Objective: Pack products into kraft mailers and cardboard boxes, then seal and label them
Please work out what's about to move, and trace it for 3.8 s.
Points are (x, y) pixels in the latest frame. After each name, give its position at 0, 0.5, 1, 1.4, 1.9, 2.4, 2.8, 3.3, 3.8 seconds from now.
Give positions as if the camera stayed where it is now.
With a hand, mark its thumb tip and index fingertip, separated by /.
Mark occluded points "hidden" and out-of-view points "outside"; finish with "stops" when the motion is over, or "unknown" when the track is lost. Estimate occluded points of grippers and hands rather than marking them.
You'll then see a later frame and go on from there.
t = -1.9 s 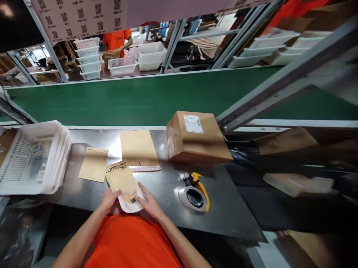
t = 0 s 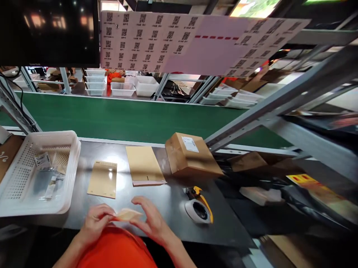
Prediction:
small kraft mailer with beauty logo: (127, 215) (115, 214) (123, 216) (111, 194) (108, 189) (112, 192) (119, 198) (106, 180) (103, 176)
small clear-wrapped cosmetic item: (51, 188) (51, 188) (51, 188) (51, 188) (51, 188) (51, 188) (51, 188) (51, 188) (53, 170)
left hand: (113, 212)/(116, 217) (104, 211)/(110, 215) (103, 211)/(111, 212) (81, 197)/(89, 201) (101, 205)/(99, 189) (111, 207)/(111, 193) (117, 206)/(118, 198) (58, 175)/(58, 173) (59, 172)/(57, 170)
right hand: (130, 216)/(130, 207) (124, 212)/(123, 219) unknown

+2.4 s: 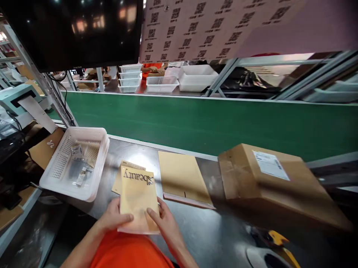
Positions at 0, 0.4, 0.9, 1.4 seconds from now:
small kraft mailer with beauty logo: (138, 199) (146, 208) (131, 183) (129, 178)
small clear-wrapped cosmetic item: (82, 177) (82, 177) (82, 177) (84, 163)
left hand: (136, 216)/(137, 200) (143, 217)/(144, 207) (87, 168)/(87, 165) (89, 165)/(87, 163)
right hand: (150, 210)/(150, 196) (151, 209)/(148, 200) (140, 191)/(138, 187) (141, 205)/(140, 200)

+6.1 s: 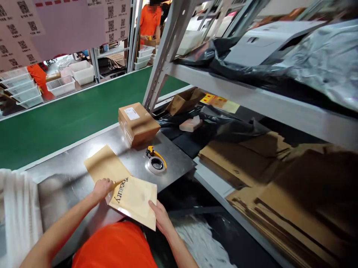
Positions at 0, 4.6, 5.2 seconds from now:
large kraft padded mailer: (107, 168) (68, 180) (90, 176)
flat gray product in clear plastic sleeve: hidden (79, 198) (123, 206)
left hand: (109, 187)/(110, 186) (69, 206)/(71, 201) (97, 190)/(97, 187)
right hand: (147, 199)/(145, 196) (94, 194)/(95, 185) (120, 188)/(124, 193)

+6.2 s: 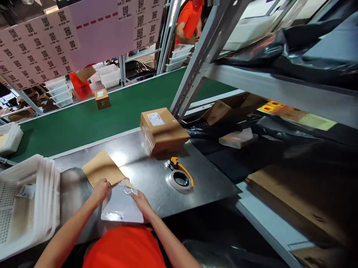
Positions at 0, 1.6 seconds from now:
flat gray product in clear plastic sleeve: (123, 204) (125, 197)

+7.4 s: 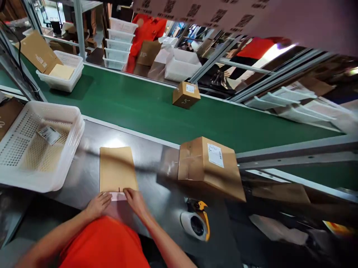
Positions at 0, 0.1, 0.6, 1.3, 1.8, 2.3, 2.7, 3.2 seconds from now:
large kraft padded mailer: (118, 172) (117, 172) (118, 171) (111, 178) (109, 178) (111, 179) (111, 178) (111, 175)
white adhesive backing strip: (117, 197) (117, 197) (117, 197) (114, 206) (117, 219) hidden hidden hidden
left hand: (105, 207)/(112, 202) (102, 206)/(110, 202) (100, 194)/(101, 193) (94, 205)/(93, 198) (90, 203)/(91, 198) (90, 204)/(96, 200) (91, 201)/(94, 202) (90, 192)/(89, 192)
right hand: (124, 190)/(120, 191) (122, 185)/(119, 181) (122, 190)/(120, 180) (92, 207)/(92, 205) (111, 223)/(109, 226) outside/(149, 263) (126, 208)/(122, 203) (126, 195)/(126, 198)

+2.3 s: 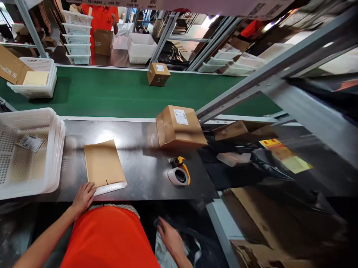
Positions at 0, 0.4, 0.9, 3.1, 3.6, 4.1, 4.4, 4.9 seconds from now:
small packet with white barcode label: (31, 143) (31, 143) (31, 143) (101, 169) (108, 185) (106, 185) (109, 190) (112, 195)
left hand: (92, 195)/(97, 190) (92, 192)/(95, 192) (89, 185)/(88, 185) unknown
right hand: (161, 227)/(155, 222) (124, 186)/(120, 184) (122, 176)/(123, 179) (102, 173)/(104, 162) (105, 173)/(104, 172) (108, 178)/(102, 177) (110, 179)/(104, 179) (108, 183)/(106, 185)

